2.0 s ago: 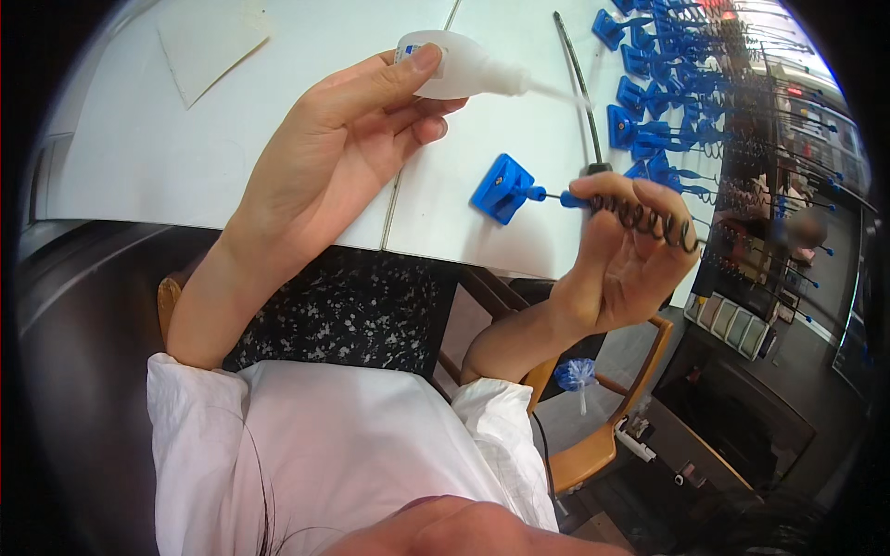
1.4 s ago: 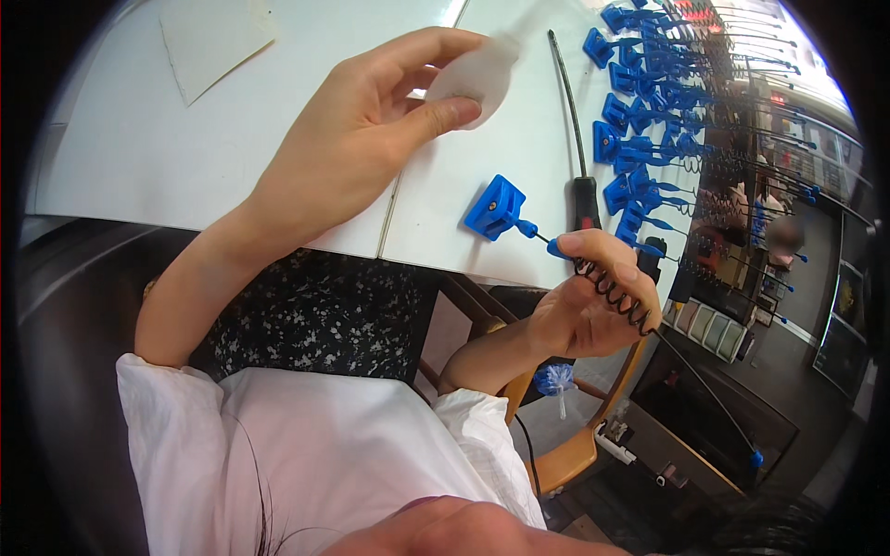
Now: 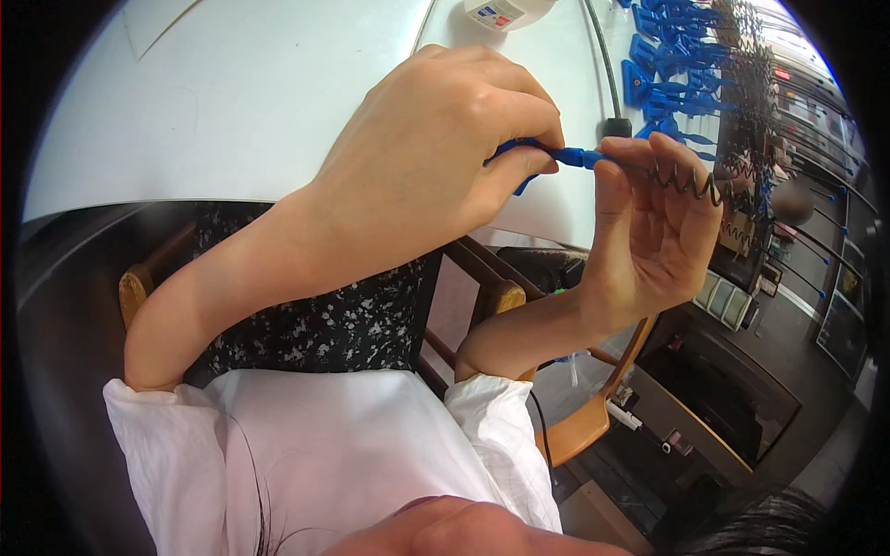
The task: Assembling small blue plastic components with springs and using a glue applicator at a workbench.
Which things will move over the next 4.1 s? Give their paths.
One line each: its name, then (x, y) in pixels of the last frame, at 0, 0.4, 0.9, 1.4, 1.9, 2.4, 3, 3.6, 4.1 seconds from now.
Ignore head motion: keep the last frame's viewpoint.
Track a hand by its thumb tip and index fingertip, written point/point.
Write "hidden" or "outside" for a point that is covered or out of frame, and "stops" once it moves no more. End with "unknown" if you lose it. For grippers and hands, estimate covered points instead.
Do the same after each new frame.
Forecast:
blue base with spring antenna: (590, 158) (604, 191) (594, 190) (597, 196) (590, 201) (587, 209) (579, 220) (579, 210) (589, 198)
left hand: (525, 157)/(535, 136) (531, 179)/(541, 161) (519, 176)/(532, 160) (516, 183)/(535, 164) (513, 185)/(530, 168) (516, 198)/(537, 183) (510, 206)/(538, 190) (507, 203)/(523, 183) (502, 184)/(520, 169)
right hand: (590, 156)/(663, 135) (606, 190)/(670, 177) (619, 192)/(651, 183) (612, 196)/(658, 196) (603, 199)/(647, 198) (592, 213)/(645, 216) (585, 227)/(637, 228) (583, 220)/(666, 214) (586, 197)/(709, 183)

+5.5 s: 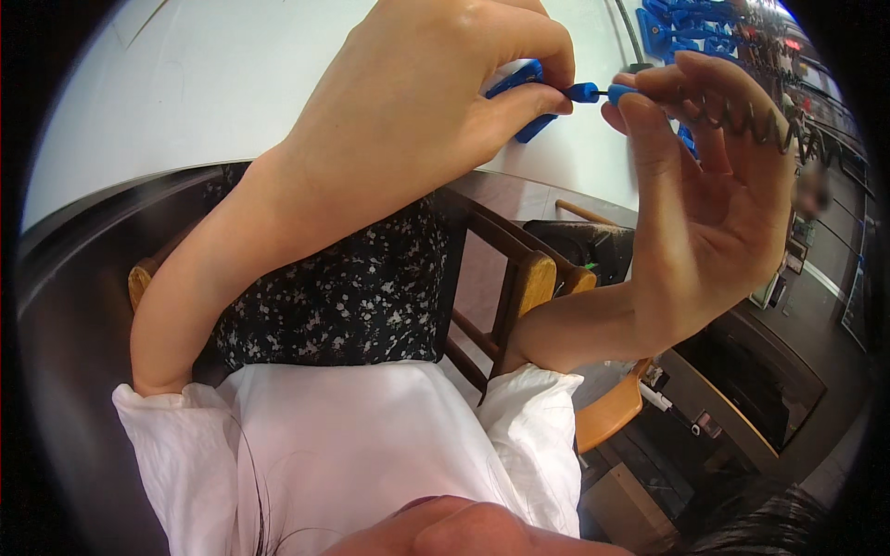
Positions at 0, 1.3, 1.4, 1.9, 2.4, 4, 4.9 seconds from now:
left hand: (555, 107)/(547, 85) (560, 109)/(553, 89) (559, 109)/(551, 89) (561, 108)/(553, 88) (555, 124)/(562, 78) (528, 110)/(550, 61) (537, 115)/(559, 64)
right hand: (642, 103)/(685, 52) (659, 88)/(690, 67) (647, 87)/(682, 59) (648, 89)/(678, 64) (648, 84)/(677, 65) (658, 87)/(688, 65) (634, 74)/(670, 46)

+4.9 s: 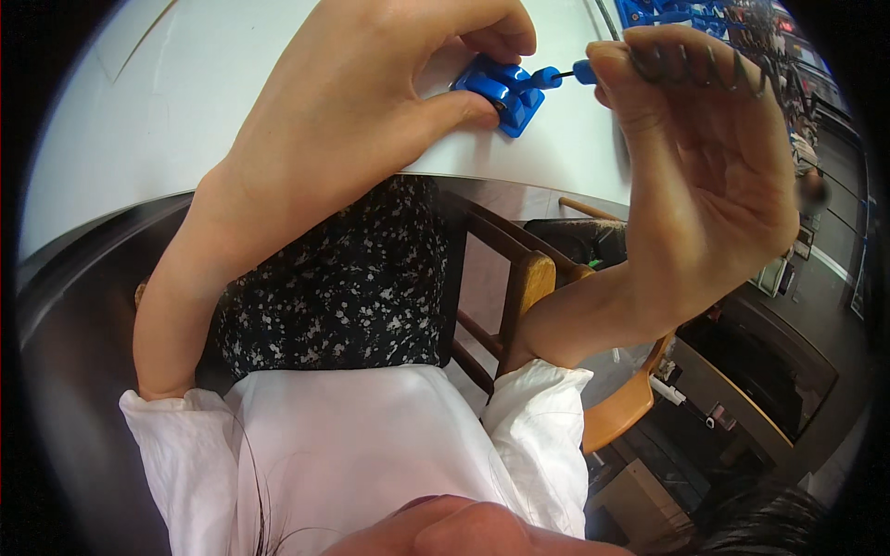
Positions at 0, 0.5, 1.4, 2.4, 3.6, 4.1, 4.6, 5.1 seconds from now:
white glue bottle: hidden hidden outside hidden (396, 21) (422, 12) (442, 9) (451, 10)
blue base with spring antenna: (584, 72) (580, 73) (578, 78) (574, 75) (568, 71) stops
left hand: (510, 113)/(527, 58) (499, 111)/(512, 60) (485, 101)/(518, 51) (467, 49)/outside (370, 49)/(418, 9) (381, 22)/outside outside outside
right hand: (601, 58)/(636, 24) (599, 63)/(634, 36) (597, 72)/(635, 45) (599, 61)/(639, 36) (601, 64)/(639, 34) (605, 59)/(640, 33) (602, 60)/(640, 32) (608, 64)/(654, 35)

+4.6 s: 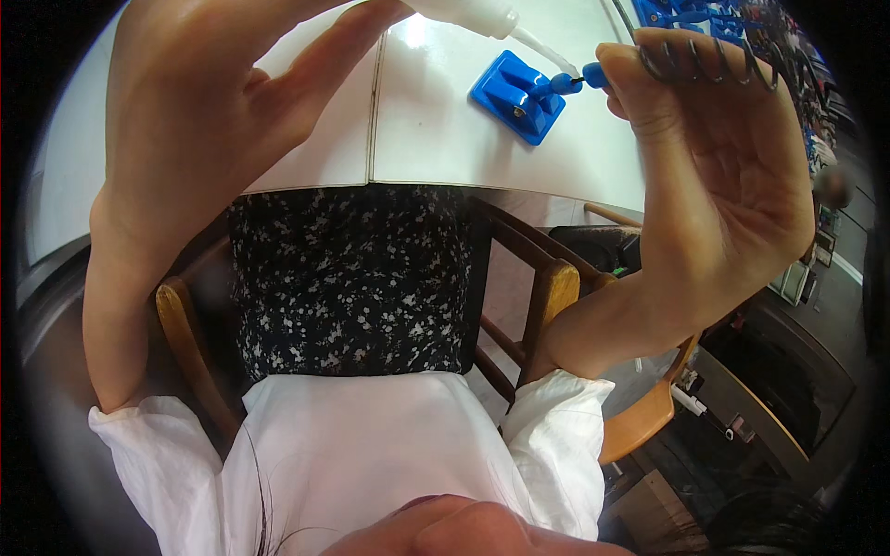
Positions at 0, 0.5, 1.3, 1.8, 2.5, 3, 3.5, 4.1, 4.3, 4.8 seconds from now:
white glue bottle: (462, 11) (471, 12) (484, 9) outside (484, 3) (446, 7) (459, 11) (470, 10) (473, 4) outside
blue base with spring antenna: (592, 75) (592, 73) (588, 69) (659, 131) (582, 70) (595, 78) stops
left hand: outside outside (200, 20)/outside unknown
right hand: (630, 63)/(668, 34) (636, 68)/(683, 38) (624, 58)/(664, 31) (693, 128)/(740, 111) (619, 62)/(653, 36) (634, 71)/(663, 41) (635, 70)/(667, 43) (636, 66)/(671, 42) (629, 62)/(660, 35) (632, 65)/(666, 39)

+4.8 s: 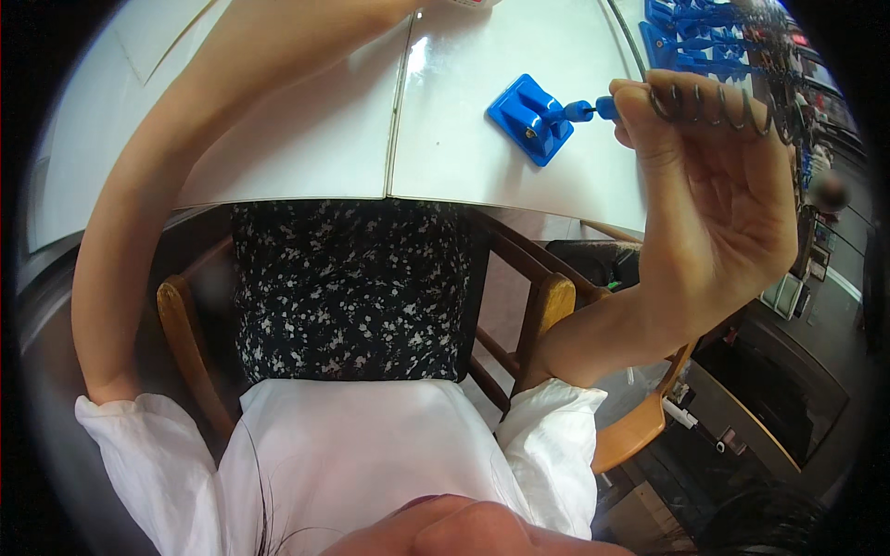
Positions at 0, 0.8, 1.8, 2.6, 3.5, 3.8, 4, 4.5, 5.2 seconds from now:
white glue bottle: (470, 3) outside stops
blue base with spring antenna: (605, 107) (594, 106) (611, 126) (622, 142) (630, 167) (624, 170) (625, 173) (616, 153) (614, 151)
left hand: outside (533, 105)/(546, 36) (517, 136)/(526, 114) (528, 126)/(534, 112) (543, 176)/(549, 161) (533, 178)/(542, 159) (545, 168)/(558, 149) (546, 142)/(562, 129) (513, 167)/(568, 86)
right hand: (642, 99)/(677, 76) (630, 105)/(664, 72) (624, 131)/(671, 102) (629, 155)/(679, 132) (640, 169)/(675, 147) (637, 174)/(672, 152) (615, 183)/(661, 151) (600, 160)/(628, 134) (593, 163)/(622, 124)

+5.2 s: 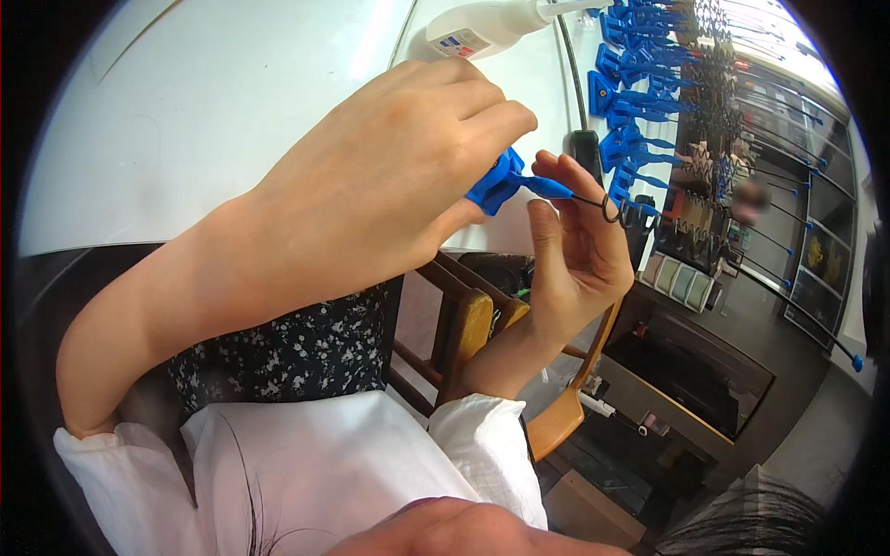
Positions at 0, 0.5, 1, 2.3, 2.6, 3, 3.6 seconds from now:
blue base with spring antenna: (553, 189) (552, 186) (556, 181) (559, 180) (560, 168) (556, 160) (555, 159)
left hand: (458, 199)/(523, 131) (455, 186)/(514, 126) (456, 193)/(507, 136) (495, 201)/(530, 123) (479, 187)/(521, 130) (478, 179)/(512, 127) (473, 180)/(506, 124)
right hand: (529, 196)/(562, 165) (511, 188)/(529, 165) (506, 178)/(518, 163) (512, 182)/(534, 178) (514, 180)/(540, 171) (511, 178)/(535, 163) (530, 182)/(564, 158)

